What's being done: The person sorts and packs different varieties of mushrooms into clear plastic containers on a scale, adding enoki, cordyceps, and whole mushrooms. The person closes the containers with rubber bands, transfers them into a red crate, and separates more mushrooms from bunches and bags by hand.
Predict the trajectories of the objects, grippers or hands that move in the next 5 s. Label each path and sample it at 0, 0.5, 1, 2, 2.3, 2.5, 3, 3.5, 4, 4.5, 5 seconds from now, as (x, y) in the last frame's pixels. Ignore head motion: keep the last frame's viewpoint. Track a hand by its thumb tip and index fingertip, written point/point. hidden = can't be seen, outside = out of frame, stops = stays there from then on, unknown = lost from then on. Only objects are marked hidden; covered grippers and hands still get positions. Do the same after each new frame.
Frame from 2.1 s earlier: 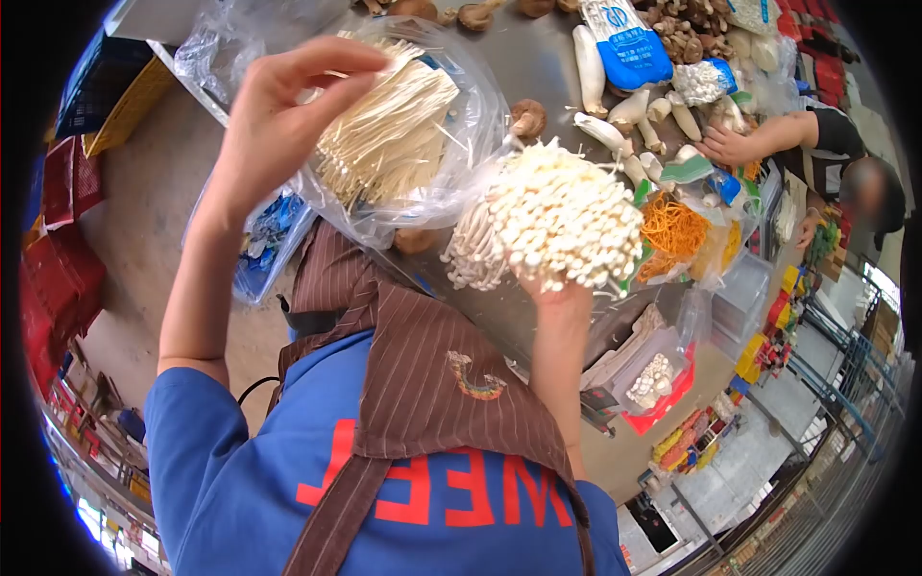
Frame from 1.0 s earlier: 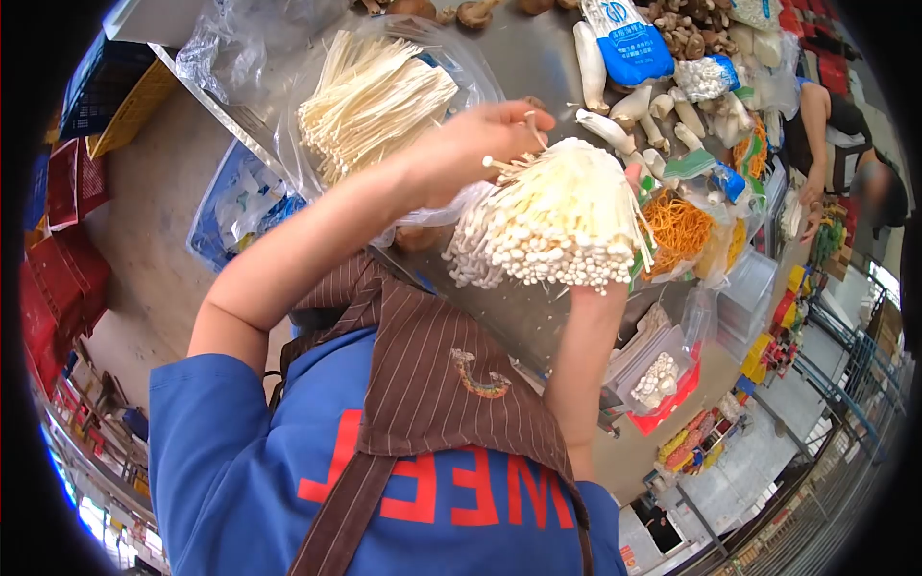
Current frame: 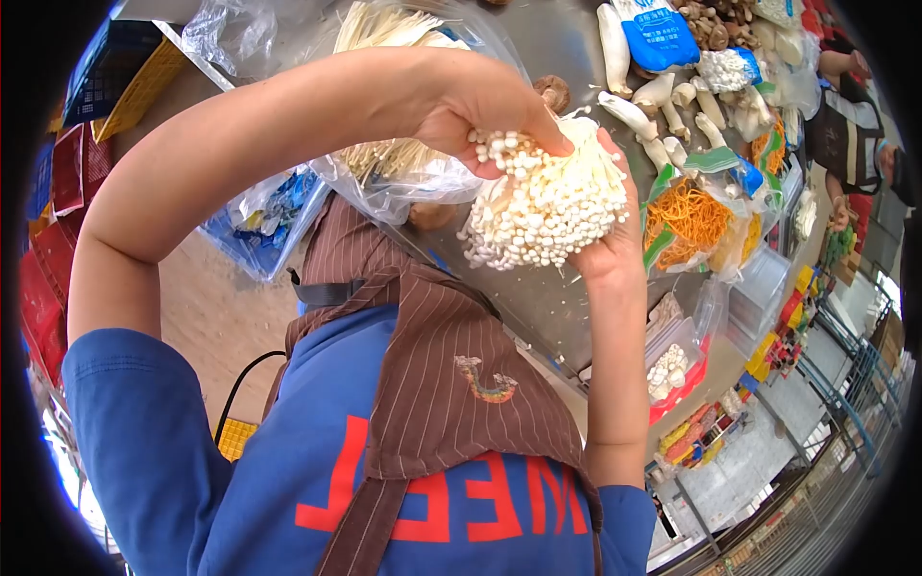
large enoki mushroom bunch: (559, 199) (584, 254) (620, 198) (611, 319) (605, 341) (609, 345) (588, 333) stops
small tuft of enoki mushrooms: (507, 151) (488, 161) (405, 50) hidden hidden hidden hidden hidden hidden hidden hidden
slim enoki mushroom bundle: hidden hidden hidden hidden hidden hidden (665, 315) (701, 370) (691, 374) (688, 368) (683, 362)
left hand: (574, 144)/(562, 144) (523, 188)/(516, 184) (393, 102)/(410, 61) (642, 336)/(658, 290) (634, 351)/(626, 338) (639, 359)/(630, 347) (678, 332)/(665, 307) (704, 386)/(704, 368) (710, 368)/(718, 359) (684, 385)/(701, 377) (638, 29)/(632, 10)
right hand: (607, 130)/(556, 122) (635, 208)/(572, 206) (634, 176)/(598, 149) (651, 324)/(649, 305) (644, 356)/(635, 333) (649, 357)/(636, 329) (615, 335)/(627, 320) (674, 389)/(686, 384) (687, 414)/(692, 412) (677, 386)/(698, 375) (726, 399)/(727, 397)

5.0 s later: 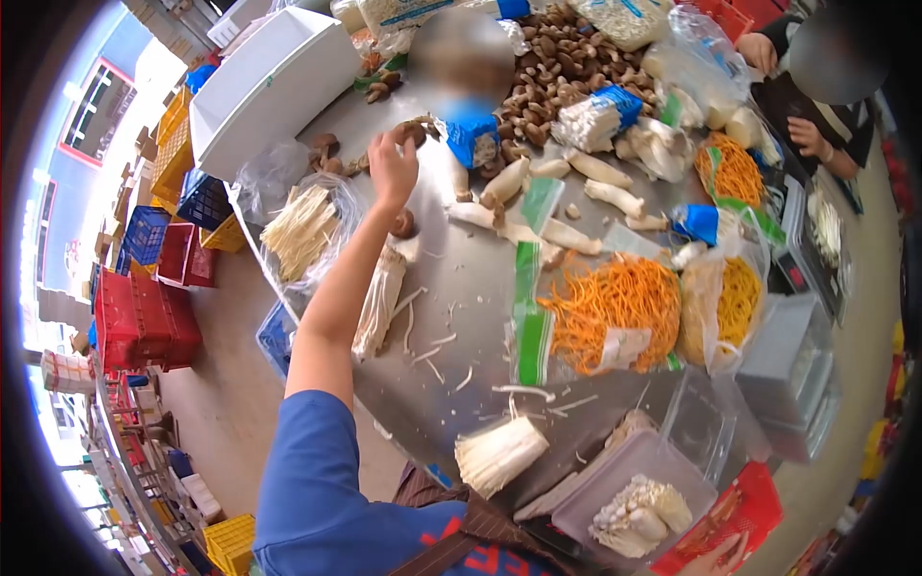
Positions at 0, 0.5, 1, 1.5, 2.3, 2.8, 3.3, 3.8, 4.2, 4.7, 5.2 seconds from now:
brown shiitake mushroom: hidden hidden hidden hidden (648, 159) (648, 457) (611, 528) (626, 521) stops
brown shiitake mushroom: hidden hidden hidden hidden (720, 209) (703, 525) (632, 533) stops
left hand: (409, 140)/(402, 131) (535, 132)/(537, 128) (508, 155)/(516, 149) (503, 150)/(507, 144) (629, 186)/(649, 116) (639, 487)/(663, 455) (598, 536)/(625, 525) (510, 361)/(506, 343) (577, 344)/(584, 325) (649, 318)/(654, 285) (633, 298)/(645, 279)
right hand: (743, 535)/(750, 532) (628, 206)/(636, 188) (602, 153)/(601, 146) (513, 203)/(524, 176) (760, 186)/(697, 169) (701, 548)/(714, 531) (648, 554)/(659, 546) (679, 541)/(677, 535) (652, 568)/(651, 558) outside/(680, 567) (655, 550)/(664, 543)

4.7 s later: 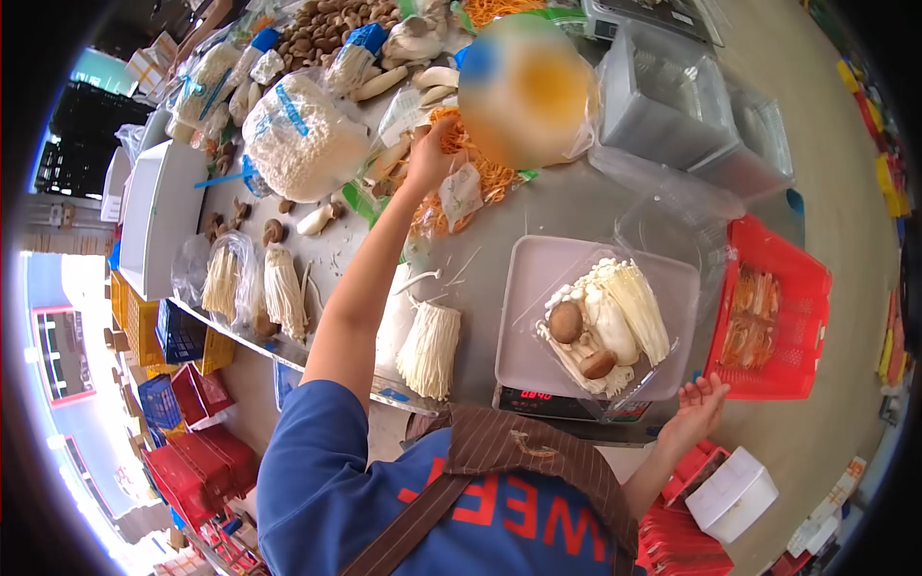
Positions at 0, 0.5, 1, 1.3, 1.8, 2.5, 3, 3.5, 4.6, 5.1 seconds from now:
clear plastic clamshell container: (605, 325) (616, 332) (628, 339) stops
handful of orange cordyceps: hidden (418, 138) (408, 136) (389, 130) (521, 176) (617, 319) (618, 326) stops
pinch of orange cordyceps: hidden hidden hidden hidden hidden hidden hidden hidden (381, 140) (431, 123)
left hand: (465, 155)/(449, 129) (427, 149)/(429, 130) (423, 122)/(417, 118) (396, 84)/(387, 89) (581, 127)/(567, 135) (621, 315)/(634, 303) (598, 321)/(625, 289) (583, 205)/(585, 208) (366, 127)/(365, 120) (391, 107)/(394, 97)
right hand: (728, 388)/(715, 374) (661, 366)/(669, 354) (730, 362)/(731, 350) (731, 364)/(732, 353) (719, 322)/(714, 302) (661, 345)/(676, 312) (737, 331)/(739, 313) (715, 262)/(702, 251) (751, 352)/(745, 335) (748, 363)/(741, 347)

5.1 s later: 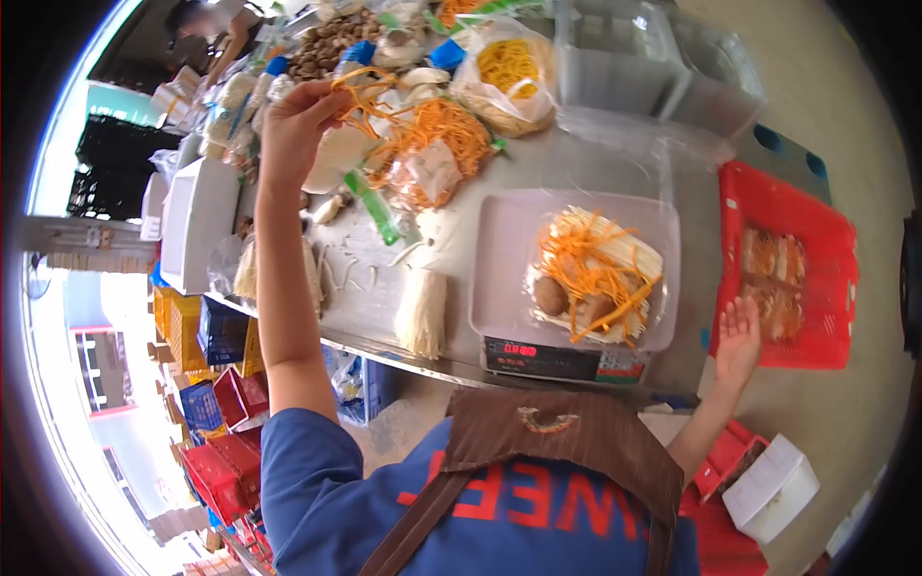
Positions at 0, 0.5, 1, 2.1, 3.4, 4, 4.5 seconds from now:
clear plastic clamshell container: (596, 278) (596, 278) (601, 279) (591, 284) (611, 273) (652, 253) (750, 297)
brown shiitake mushroom: (550, 295) (550, 295) hidden (543, 297) hidden hidden (754, 280)
brown shiitake mushroom: (596, 310) (596, 310) hidden hidden hidden hidden (759, 306)
handful of orange cordyceps: (591, 268) (591, 268) (591, 268) (594, 283) (612, 275) (649, 260) (754, 298)
pinch of orange cordyceps: (369, 101) (593, 255) (593, 255) (578, 252) hidden hidden hidden
left hand: (335, 94)/(338, 88) (571, 251)/(583, 224) (574, 272)/(544, 232) (514, 339)/(517, 327) (568, 237)/(531, 231) (650, 244)/(617, 186) (832, 267)/(818, 233)
right hand: (755, 311)/(748, 296) (765, 339)/(758, 324) (657, 293)/(679, 261) (653, 349)/(651, 336) (681, 226)/(691, 245) (720, 264)/(735, 232) (757, 309)/(748, 310)

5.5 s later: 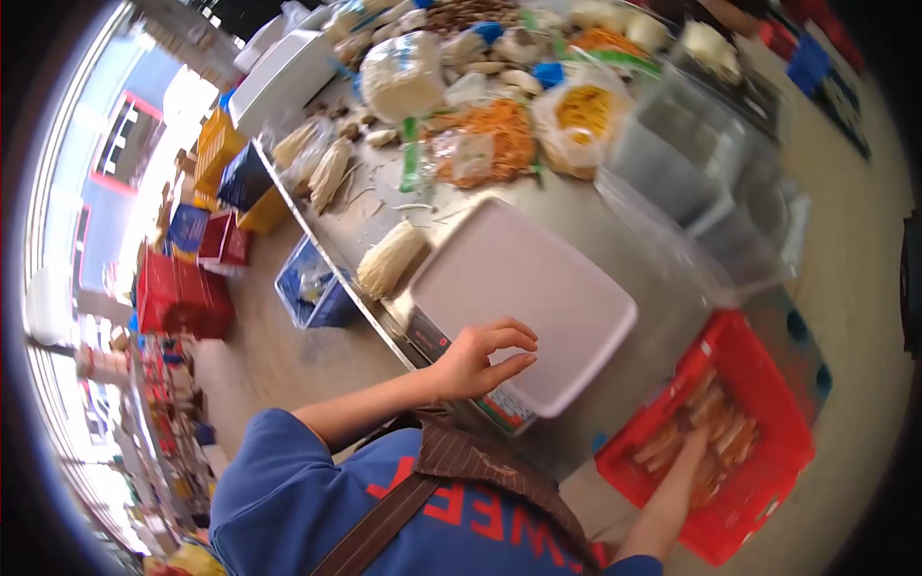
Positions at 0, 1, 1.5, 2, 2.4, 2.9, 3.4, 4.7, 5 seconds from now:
large enoki mushroom bunch: (390, 258) (390, 258) (368, 243) (333, 254) (333, 239) (343, 250) (335, 219) (338, 188) (324, 177)
clear plastic clamshell container: hidden hidden (730, 173) (779, 128) (568, 307) (583, 310) stops
left hand: (530, 361)/(532, 351) (410, 170)/(412, 161) (363, 215)/(375, 210) (299, 236)/(314, 219) (296, 221)/(324, 206) (295, 207)/(382, 181) (305, 181)/(334, 183) (284, 141)/(286, 136) (307, 166)/(324, 156)
right hand: (724, 398)/(716, 393) (771, 40)/(768, 40) (682, 156)/(688, 154) (785, 127)/(774, 124) (557, 358)/(541, 353) (384, 202)/(419, 178) (355, 166)/(340, 185) (329, 153)/(338, 164) (330, 138)/(332, 147)

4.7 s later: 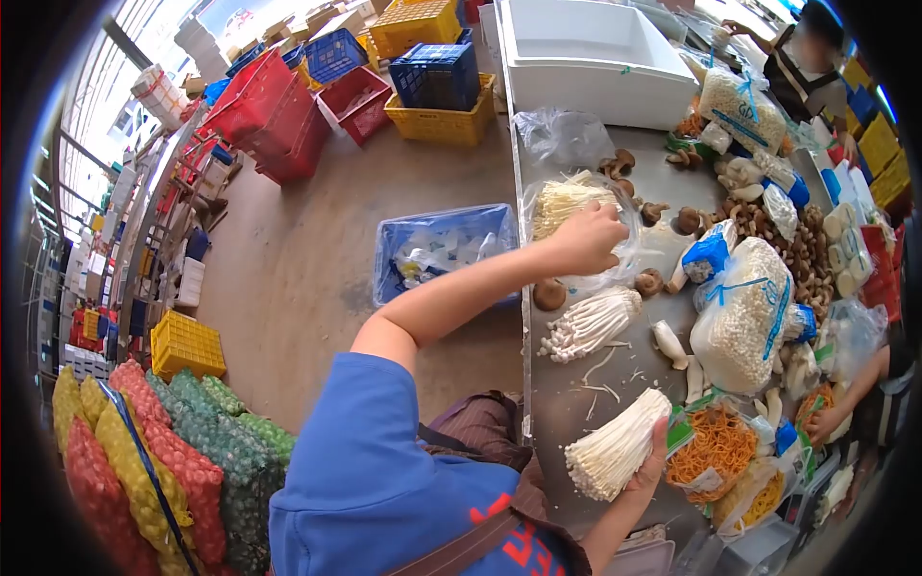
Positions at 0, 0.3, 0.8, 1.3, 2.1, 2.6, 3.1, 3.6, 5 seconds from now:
large enoki mushroom bunch: (619, 445) (622, 411) (663, 514) outside outside outside stops
clear plastic clamshell container: outside outside outside (600, 572) outside outside stops
bunch of thick-stemmed white mushrooms: (591, 324) (591, 324) (591, 324) (591, 324) (591, 324) (590, 356) (588, 387) (592, 386) (603, 490)
left hand: (616, 267)/(621, 257) (629, 408)/(641, 379) (671, 518)/(679, 508) outside outside (640, 353)/(650, 306) (624, 362)/(649, 350) (628, 392)/(638, 369) (683, 457)/(692, 447)
right hand: (659, 420)/(641, 406) (679, 413)/(660, 392) outside outside outside outside (624, 385)/(639, 367) (612, 393)/(631, 383) (645, 491)/(637, 483)

